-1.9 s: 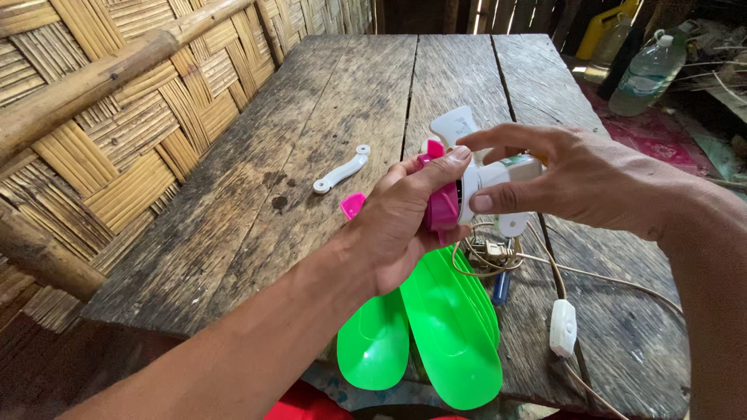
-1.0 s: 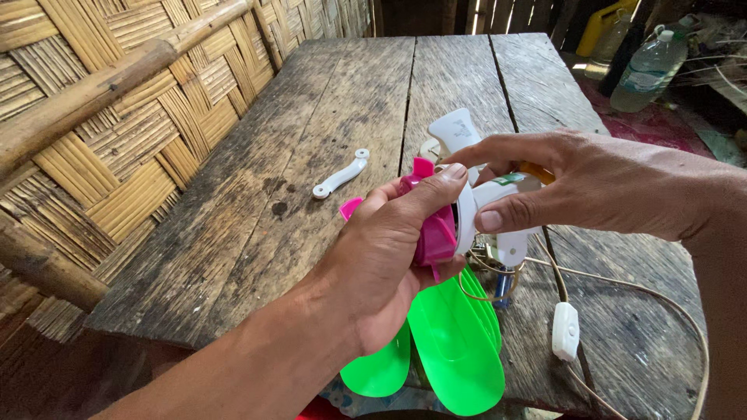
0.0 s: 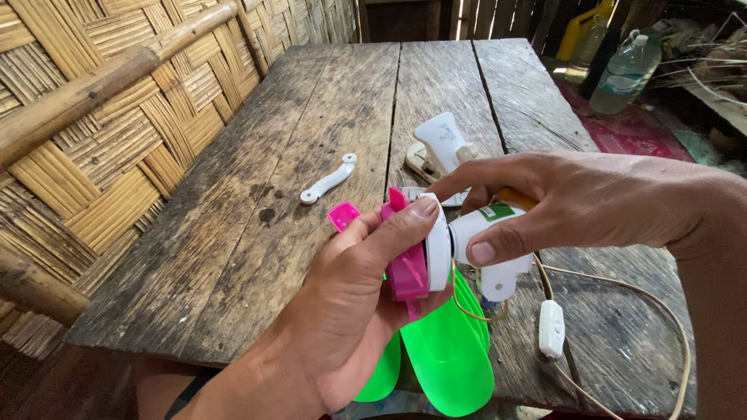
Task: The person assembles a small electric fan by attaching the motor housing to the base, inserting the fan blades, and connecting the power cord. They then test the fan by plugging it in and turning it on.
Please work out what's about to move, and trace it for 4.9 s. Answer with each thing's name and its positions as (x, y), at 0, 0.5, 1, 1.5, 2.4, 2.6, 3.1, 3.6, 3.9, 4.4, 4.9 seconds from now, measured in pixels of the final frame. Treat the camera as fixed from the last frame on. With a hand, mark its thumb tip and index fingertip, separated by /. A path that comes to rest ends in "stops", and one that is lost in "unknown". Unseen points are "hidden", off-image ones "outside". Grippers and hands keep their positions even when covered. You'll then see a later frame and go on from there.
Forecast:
pink and white fan motor housing: (444, 247) (445, 265) (449, 275) (447, 274) (448, 275) (447, 275) (446, 273) (450, 259) (434, 241) (421, 205) (416, 181)
yellow-handled screwdriver: (514, 197) (516, 212) (519, 219) (519, 217) (518, 218) (517, 217) (513, 214) (518, 207) (510, 194) (508, 172) (507, 151)
left hand: (418, 204)/(441, 205) (417, 221)/(433, 224) (420, 234)/(436, 232) (419, 234)/(429, 231) (421, 242)/(429, 234) (418, 244)/(426, 233) (411, 238)/(424, 228) (424, 223)/(434, 219) (405, 211)/(417, 209) (398, 162)/(418, 172) (393, 154)/(409, 163)
right hand: (474, 249)/(448, 195) (477, 265)/(448, 223) (481, 268)/(454, 224) (480, 266)/(451, 226) (479, 267)/(454, 228) (478, 268)/(451, 228) (473, 263)/(447, 224) (472, 253)/(446, 212) (459, 246)/(432, 198) (430, 241)/(416, 163) (446, 185)/(449, 143)

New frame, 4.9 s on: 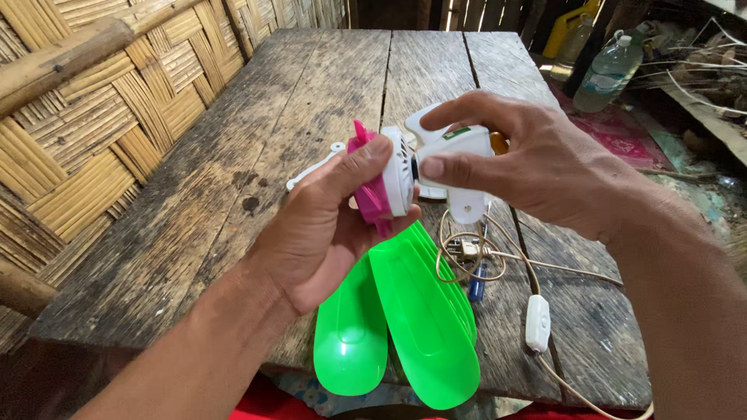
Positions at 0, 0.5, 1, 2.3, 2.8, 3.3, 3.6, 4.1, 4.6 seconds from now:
pink and white fan motor housing: (405, 171) (404, 156) (413, 136) (407, 135) (390, 131) (398, 133) (404, 139) (404, 144) (407, 145)
yellow-handled screwdriver: (498, 142) (507, 146) (521, 132) (531, 173) (532, 161) hidden hidden hidden (518, 137)
left hand: (382, 141)/(398, 152) (409, 152)/(398, 133) (402, 129)/(384, 98) (359, 102)/(393, 122) (344, 109)/(380, 119) (354, 107)/(375, 111) (362, 113)/(384, 119) (363, 115)/(384, 119) (368, 123)/(390, 122)
right hand: (436, 176)/(440, 132) (440, 169)/(442, 130) (447, 157)/(456, 107) (507, 95)/(498, 86) (496, 97)/(495, 76) (473, 113)/(469, 91) (458, 117)/(458, 96) (449, 140)/(456, 98) (459, 136)/(460, 99)

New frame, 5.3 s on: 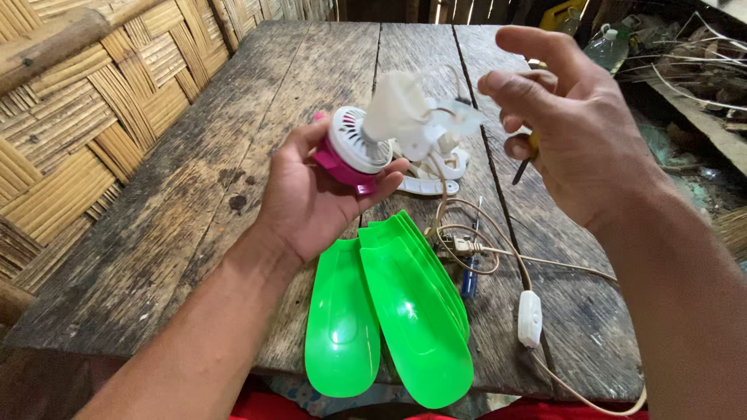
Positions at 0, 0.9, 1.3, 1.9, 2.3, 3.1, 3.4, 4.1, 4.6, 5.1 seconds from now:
pink and white fan motor housing: (373, 134) (373, 139) (376, 143) (375, 139) (375, 140) (376, 144) (377, 148) (384, 154) (386, 154) (372, 153)
yellow-handled screwdriver: (530, 149) (500, 166) (500, 162) (507, 162) (513, 162) (515, 165) (515, 157) (517, 94) (514, 90) (529, 128)
left hand: (318, 121)/(371, 124) (335, 118)/(366, 118) (340, 121)/(369, 121) (339, 116)/(366, 115) (343, 119)/(368, 119) (341, 124)/(364, 123) (344, 129)/(371, 132) (348, 130)/(381, 131) (348, 127)/(391, 133) (336, 131)/(379, 135)
right hand: (486, 86)/(501, 38) (477, 100)/(463, 95) (475, 101)/(458, 107) (482, 111)/(467, 103) (473, 107)/(463, 99) (474, 99)/(470, 89) (468, 103)/(467, 89) (446, 110)/(442, 77) (430, 116)/(433, 60) (525, 97)/(512, 59)

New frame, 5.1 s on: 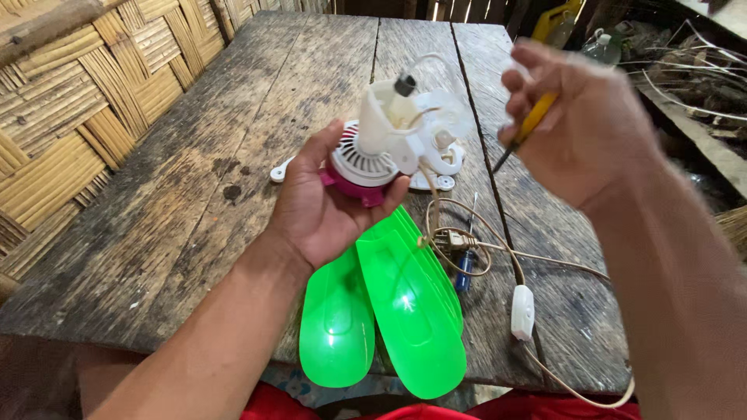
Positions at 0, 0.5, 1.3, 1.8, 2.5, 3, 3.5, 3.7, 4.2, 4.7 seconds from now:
pink and white fan motor housing: (371, 145) (335, 136) (369, 151) (364, 147) (368, 149) (362, 147) (363, 143) (361, 141) (362, 145) (366, 148)
yellow-handled screwdriver: (529, 124) (500, 173) (460, 197) (430, 195) (435, 191) stops
power cord with white inline switch and plug: (522, 313) (522, 313) (522, 313) (522, 313) (527, 312) (537, 330) (538, 328) (538, 323) (523, 289) (526, 303)
left hand: (336, 121)/(379, 127) (299, 122)/(349, 134) (345, 135)/(372, 139) (339, 133)/(370, 142) (345, 131)/(374, 139) (340, 132)/(373, 144) (342, 129)/(369, 138) (338, 129)/(363, 138) (341, 132)/(366, 139) (344, 134)/(370, 142)
right hand: (525, 92)/(514, 54) (508, 142)/(505, 146) (471, 188)/(475, 193) (443, 192)/(436, 184) (479, 201)/(476, 198) (499, 212)/(498, 208) (472, 243)/(480, 247) (482, 228)/(484, 231) (522, 160)/(508, 168) (495, 194)/(492, 193)

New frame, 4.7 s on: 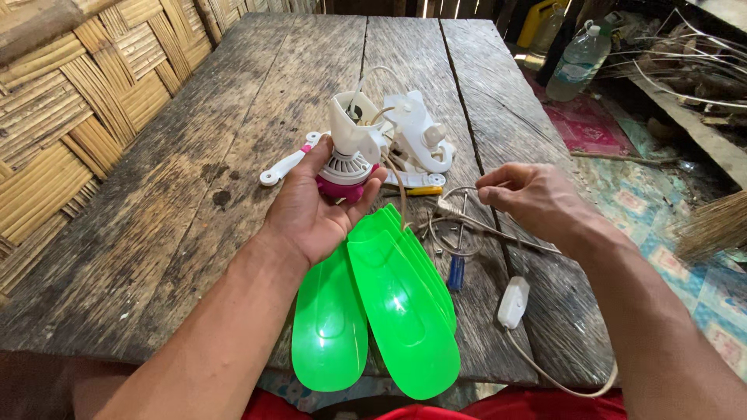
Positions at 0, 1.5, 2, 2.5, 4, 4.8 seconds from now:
pink and white fan motor housing: (349, 152) (339, 161) (345, 145) (343, 130) (348, 138) (348, 138)
power cord with white inline switch and plug: (512, 302) (497, 289) (502, 246) (490, 224) (484, 213) (492, 204)
left hand: (326, 138)/(353, 145) (320, 140)/(337, 157) (329, 131)/(328, 150) (339, 126)/(315, 132) (390, 189)/(374, 187) (445, 338)/(402, 260)
right hand: (480, 193)/(478, 191) (481, 264)/(502, 264) (485, 218)/(507, 221) (487, 192)/(500, 202) (487, 185)/(500, 186) (499, 178)/(511, 179)

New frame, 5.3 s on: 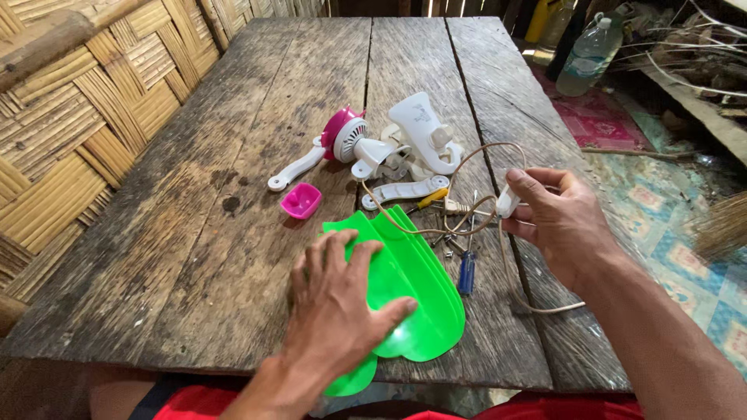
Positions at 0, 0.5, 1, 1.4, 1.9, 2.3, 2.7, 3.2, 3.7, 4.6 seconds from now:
power cord with white inline switch and plug: (508, 198) (516, 184) (486, 170) (470, 170) (467, 186) (487, 177) (520, 164) (483, 159) (464, 167) (450, 170)
stack of green fan blades: (403, 286) (415, 300) stops
left hand: (410, 308)/(375, 240) (445, 229)/(420, 196) (479, 176)/(481, 173) (464, 174)/(468, 181) (465, 183)/(472, 195) (476, 184)/(481, 188) (480, 190)/(483, 193) (469, 178)/(479, 185) (464, 180)/(466, 211) (441, 163)/(454, 190)
right hand: (516, 173)/(524, 178) (530, 153)/(518, 170) (521, 151)/(497, 154) (497, 168)/(477, 169) (493, 171)/(474, 174) (508, 165)/(487, 163) (540, 163)/(501, 161) (509, 158)/(492, 161) (477, 166)/(461, 176) (461, 187)/(456, 157)

